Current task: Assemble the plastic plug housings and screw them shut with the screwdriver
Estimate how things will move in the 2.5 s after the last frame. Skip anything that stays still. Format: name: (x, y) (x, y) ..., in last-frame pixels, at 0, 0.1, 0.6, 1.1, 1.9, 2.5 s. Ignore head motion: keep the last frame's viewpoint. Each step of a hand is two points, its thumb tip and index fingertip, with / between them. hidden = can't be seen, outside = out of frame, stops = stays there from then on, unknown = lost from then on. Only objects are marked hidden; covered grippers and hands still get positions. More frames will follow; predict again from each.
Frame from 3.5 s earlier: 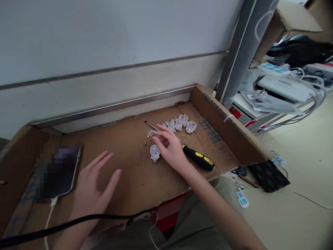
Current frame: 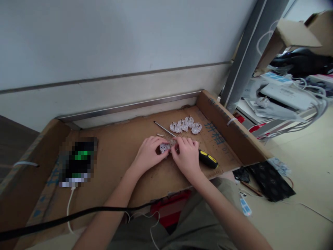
black and yellow screwdriver: (198, 153) (198, 153) (211, 138) (254, 137) (237, 136) (233, 130)
white plastic plug housing: (164, 148) (163, 148) (166, 151) (169, 152) stops
clear plastic plug cover: (173, 144) (172, 147) (174, 148) (177, 149) stops
left hand: (167, 149)/(168, 144) (167, 149)/(168, 144) (176, 153)/(176, 148) (177, 151)/(177, 151) stops
right hand: (175, 145)/(173, 140) (182, 152)/(181, 144) (226, 144)/(232, 138) outside unknown

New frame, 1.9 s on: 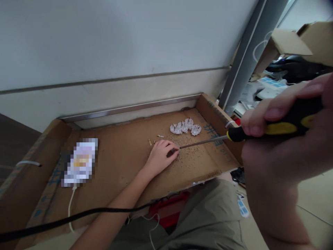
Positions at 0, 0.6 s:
right hand: outside/(304, 97) (307, 57)/(292, 85)

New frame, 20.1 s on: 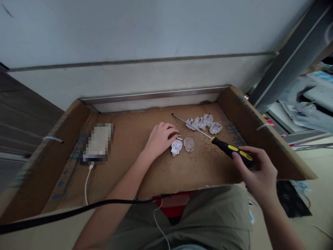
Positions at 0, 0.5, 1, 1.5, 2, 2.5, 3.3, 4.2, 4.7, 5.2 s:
black and yellow screwdriver: (216, 142) (210, 144) (210, 144) (210, 143) (210, 143) (210, 143) (210, 144) (194, 136) stops
white plastic plug housing: (176, 147) (176, 147) (176, 147) (181, 143) (183, 144) (185, 145) (183, 145) (182, 146) stops
left hand: (177, 135)/(178, 133) (176, 134)/(177, 134) (176, 135)/(175, 137) (186, 143)/(191, 140) (190, 149)/(192, 149) (190, 146)/(193, 146) (189, 147)/(192, 144) (188, 147)/(192, 142) (186, 147)/(193, 139) (186, 148)/(193, 143)
right hand: (234, 157)/(238, 150) (221, 160)/(222, 150) (221, 159)/(223, 150) (220, 159)/(222, 149) (220, 159)/(223, 149) (220, 158)/(222, 149) (216, 157)/(216, 144) (193, 149)/(191, 145) stops

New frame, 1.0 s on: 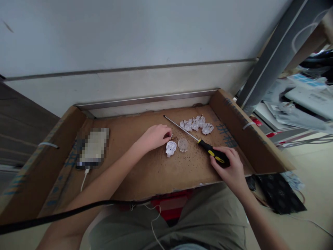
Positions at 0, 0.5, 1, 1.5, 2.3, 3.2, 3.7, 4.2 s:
black and yellow screwdriver: (202, 144) (203, 143) (202, 143) (202, 143) (202, 144) (188, 137) stops
white plastic plug housing: (171, 148) (175, 144) (177, 145) (180, 146) (177, 146) (176, 147) stops
left hand: (171, 137)/(170, 139) (180, 144)/(185, 141) (184, 149)/(186, 149) (184, 147)/(187, 146) (183, 147)/(186, 145) (182, 148)/(186, 143) (181, 148)/(187, 140) (181, 149)/(187, 144)
right hand: (213, 158)/(215, 149) (213, 158)/(214, 149) (213, 157)/(215, 148) (213, 157)/(215, 149) (208, 156)/(208, 144) (187, 150)/(185, 146) stops

